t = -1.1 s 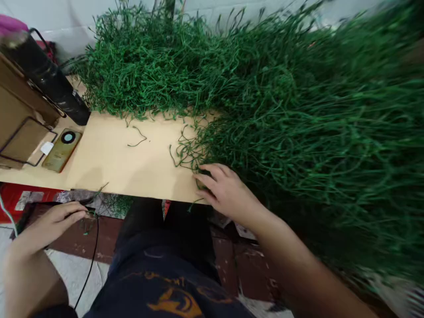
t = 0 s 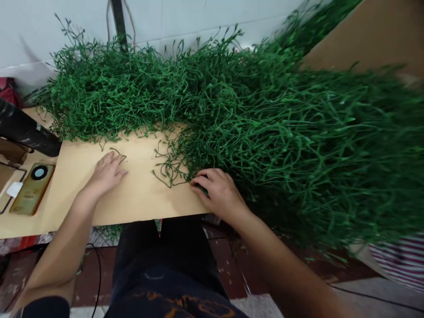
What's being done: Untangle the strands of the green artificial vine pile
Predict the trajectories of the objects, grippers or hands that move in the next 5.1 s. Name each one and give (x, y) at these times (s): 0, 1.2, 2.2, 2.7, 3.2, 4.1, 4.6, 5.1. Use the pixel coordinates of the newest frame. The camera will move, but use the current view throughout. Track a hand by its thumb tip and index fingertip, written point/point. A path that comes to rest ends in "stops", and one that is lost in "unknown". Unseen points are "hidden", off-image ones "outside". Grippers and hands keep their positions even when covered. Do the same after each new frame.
tangled green artificial vine sprig: hidden hidden hidden (160, 104) (112, 158) (147, 155) (148, 153) (122, 153)
short bent green vine strand: (119, 154) (119, 154) (125, 183) (176, 171) hidden hidden hidden hidden
left hand: (125, 170)/(120, 156) (128, 176)/(130, 163) (124, 185)/(127, 187) (168, 174)/(174, 173) unknown
right hand: (194, 187)/(192, 184) (213, 151)/(208, 151) (158, 106)/(167, 86) (160, 100)/(161, 100) (130, 151)/(122, 155) (150, 146)/(154, 142) (156, 152)/(158, 154) (148, 175)/(154, 185)

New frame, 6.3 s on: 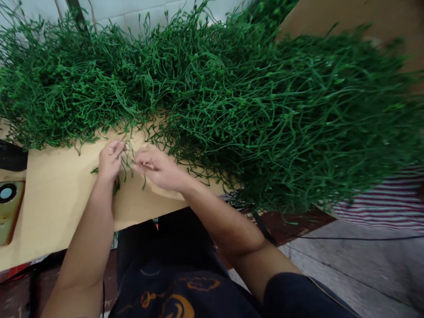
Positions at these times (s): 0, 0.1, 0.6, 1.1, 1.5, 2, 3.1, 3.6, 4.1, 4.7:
tangled green artificial vine sprig: (125, 157) (110, 154) (130, 156) (130, 155) (132, 158) (132, 158) (137, 157) (125, 158) (129, 156) (135, 158)
left hand: (123, 142)/(122, 150) (113, 137)/(114, 145) (134, 149)/(133, 157) (132, 148)/(129, 156) (132, 149)/(132, 154) (133, 145)/(135, 154) (136, 151)/(138, 158) (124, 144)/(126, 151) (129, 146)/(131, 153) (135, 147)/(137, 155)
right hand: (131, 169)/(141, 177) (131, 188)/(142, 196) (144, 154)/(147, 146) (134, 154)/(143, 159) (138, 164)/(150, 171) (145, 149)/(150, 158) (142, 157)/(148, 159) (166, 171)/(166, 176) (138, 150)/(138, 156) (145, 163)/(149, 172)

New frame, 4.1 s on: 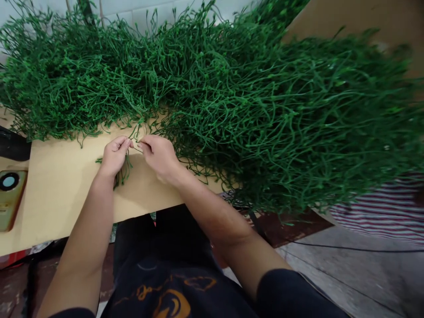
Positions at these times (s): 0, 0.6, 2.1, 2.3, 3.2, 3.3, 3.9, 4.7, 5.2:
left hand: (130, 140)/(132, 147) (136, 142)/(137, 150) (130, 135)/(134, 136) (133, 137)/(131, 137) (132, 132)/(132, 145) (135, 133)/(132, 146) (131, 134)/(129, 147) (121, 128)/(123, 140) (128, 131)/(131, 140)
right hand: (139, 144)/(138, 150) (145, 158)/(148, 166) (145, 146)/(148, 143) (133, 148)/(135, 151) (139, 145)/(137, 154) (140, 146)/(141, 156) (139, 138)/(149, 143) (134, 162)/(138, 171) (124, 155)/(128, 161)

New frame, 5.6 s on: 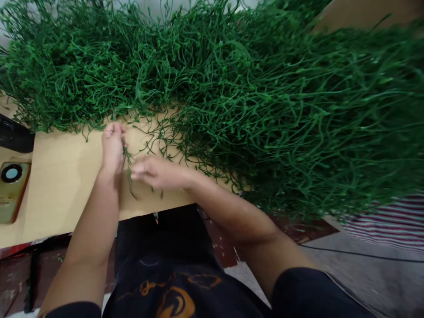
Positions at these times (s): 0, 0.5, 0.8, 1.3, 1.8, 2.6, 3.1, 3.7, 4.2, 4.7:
tangled green artificial vine sprig: (125, 146) (122, 145) (125, 148) (123, 148) (114, 149) (125, 154) (126, 153) (127, 152) (105, 116) (158, 133)
left hand: (118, 119)/(120, 130) (116, 115)/(119, 129) (121, 116)/(124, 130) (121, 117)/(124, 131) (100, 111)/(110, 129) (119, 111)/(122, 130) unknown
right hand: (130, 182)/(139, 189) (195, 121)/(202, 124) (144, 142)/(154, 142) (131, 156)/(131, 160) (138, 163)/(143, 173) (128, 159)/(138, 163) (136, 168)/(144, 174) (123, 166)/(132, 167) (157, 188)/(161, 192) (161, 150)/(162, 138)

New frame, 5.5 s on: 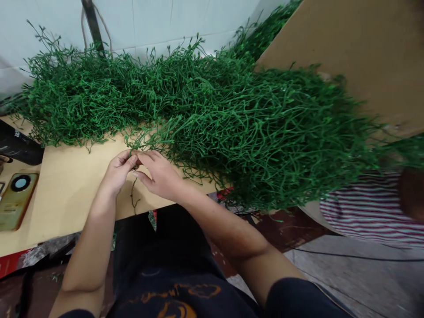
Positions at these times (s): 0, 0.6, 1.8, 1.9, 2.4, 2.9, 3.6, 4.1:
tangled green artificial vine sprig: (140, 146) (128, 145) (120, 152) (118, 152) (112, 158) (111, 159) (113, 158) (114, 162)
left hand: (143, 155)/(141, 159) (111, 142)/(108, 151) (111, 141)/(106, 147) (109, 141)/(105, 147) (102, 148)/(99, 147) (95, 146)/(92, 147) (102, 139)/(100, 146) (103, 143)/(101, 146)
right hand: (135, 172)/(130, 157) (159, 160)/(154, 160) (138, 155)/(138, 158) (136, 155)/(137, 161) (127, 167)/(135, 173) (137, 184)/(138, 191) (114, 159)/(119, 160) (123, 163)/(121, 166)

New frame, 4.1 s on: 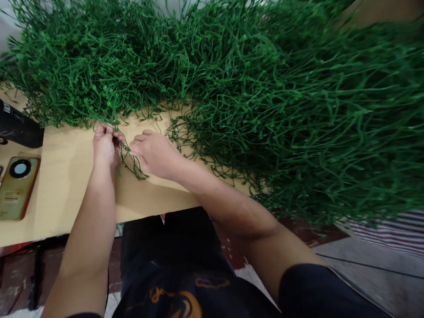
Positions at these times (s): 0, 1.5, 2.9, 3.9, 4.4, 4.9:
tangled green artificial vine sprig: (126, 150) (129, 148) (122, 152) (119, 145) (111, 147) (117, 145)
left hand: (112, 125)/(110, 130) (109, 127)/(107, 130) (108, 127)/(106, 128) (101, 124)/(100, 126) (99, 129)/(94, 130) (97, 124)/(96, 127)
right hand: (137, 153)/(134, 156) (147, 149)/(146, 157) (129, 156)/(134, 164) (129, 148)/(130, 152) (129, 192)/(133, 199) (193, 126)/(188, 119)

